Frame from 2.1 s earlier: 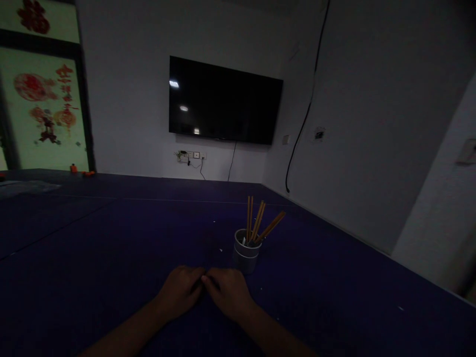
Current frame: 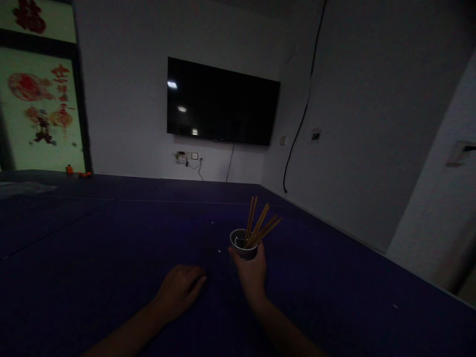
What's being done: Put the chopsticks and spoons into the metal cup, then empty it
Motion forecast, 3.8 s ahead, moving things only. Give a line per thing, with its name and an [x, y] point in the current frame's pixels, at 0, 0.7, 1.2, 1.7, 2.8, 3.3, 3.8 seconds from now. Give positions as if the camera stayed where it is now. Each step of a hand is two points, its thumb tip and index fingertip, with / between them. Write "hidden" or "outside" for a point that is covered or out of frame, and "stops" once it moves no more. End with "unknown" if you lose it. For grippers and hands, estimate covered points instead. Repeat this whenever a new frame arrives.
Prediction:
metal cup: [244, 246] [180, 244] [159, 238] hidden hidden [156, 242] [156, 242]
bunch of wooden chopsticks: [256, 229] [201, 222] [170, 215] hidden hidden [158, 212] [157, 207]
white ceramic spoon: [237, 240] [190, 244] [166, 232] hidden hidden [164, 229] [164, 229]
bunch of metal spoons: hidden [207, 238] [177, 221] hidden hidden [172, 218] [172, 218]
left hand: [205, 279]/[206, 279] [189, 256]/[175, 236] [173, 245]/[153, 237] unknown
right hand: [233, 247]/[251, 234] [207, 273]/[218, 243] [206, 274]/[202, 260] [203, 275]/[200, 266] [203, 277]/[198, 271] stops

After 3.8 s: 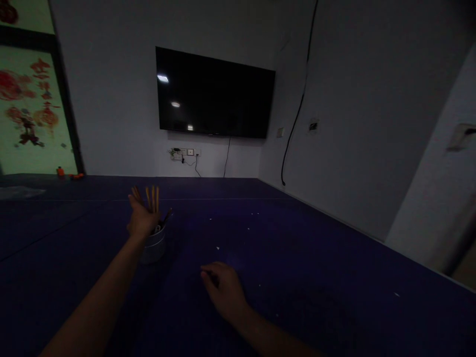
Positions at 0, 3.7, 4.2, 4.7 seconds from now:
bunch of wooden chopsticks: [150, 207] [74, 279] stops
left hand: [161, 214]/[129, 198] [131, 209]/[126, 199] [158, 230]/[168, 221] [161, 230]/[168, 227]

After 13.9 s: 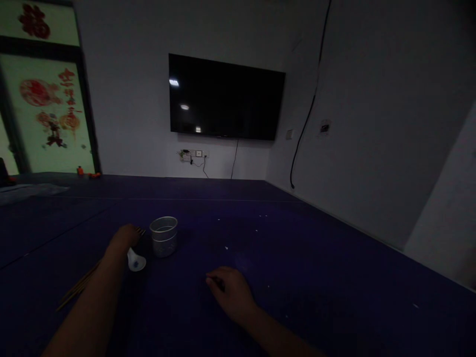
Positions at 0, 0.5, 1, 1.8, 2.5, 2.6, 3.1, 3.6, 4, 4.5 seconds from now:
bunch of metal spoons: [141, 233] [134, 242] [120, 261] stops
right hand: [208, 281]/[203, 279] [208, 282]/[202, 281] [207, 281]/[202, 280] [217, 264]/[219, 289] [214, 267]/[216, 291] [214, 267]/[217, 292] [213, 267]/[216, 291] [214, 268]/[216, 291] [213, 267]/[216, 291] [216, 265]/[213, 288]

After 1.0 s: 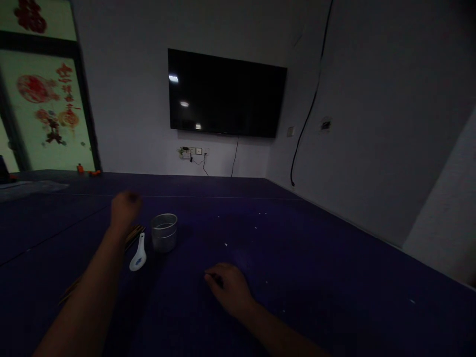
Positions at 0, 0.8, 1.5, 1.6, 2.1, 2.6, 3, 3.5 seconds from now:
left hand: [141, 197]/[143, 199] [217, 281]/[219, 286] [215, 280]/[218, 286] [215, 279]/[217, 287] [214, 278]/[216, 287] [214, 279]/[216, 287] [213, 279]/[215, 288] [167, 250]/[163, 255]
right hand: [206, 276]/[202, 276] [216, 261]/[218, 285] [213, 263]/[215, 286] [213, 263]/[215, 287] [212, 263]/[215, 287] [213, 264]/[215, 286] [212, 263]/[214, 287] [215, 261]/[212, 283]

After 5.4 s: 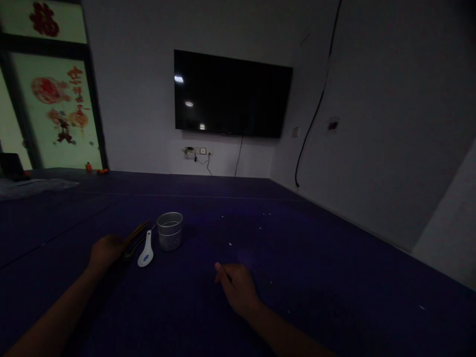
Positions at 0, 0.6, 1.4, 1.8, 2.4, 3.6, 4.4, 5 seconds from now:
bunch of wooden chopsticks: hidden [123, 243] [104, 226] [171, 213] [198, 243] [206, 257] [202, 259] [202, 263]
right hand: [217, 263]/[215, 285] [217, 263]/[214, 285] [215, 264]/[214, 286] [208, 275]/[205, 272] [207, 282]/[205, 279] [208, 294]/[200, 269] [212, 291]/[197, 278] [209, 292]/[197, 277]

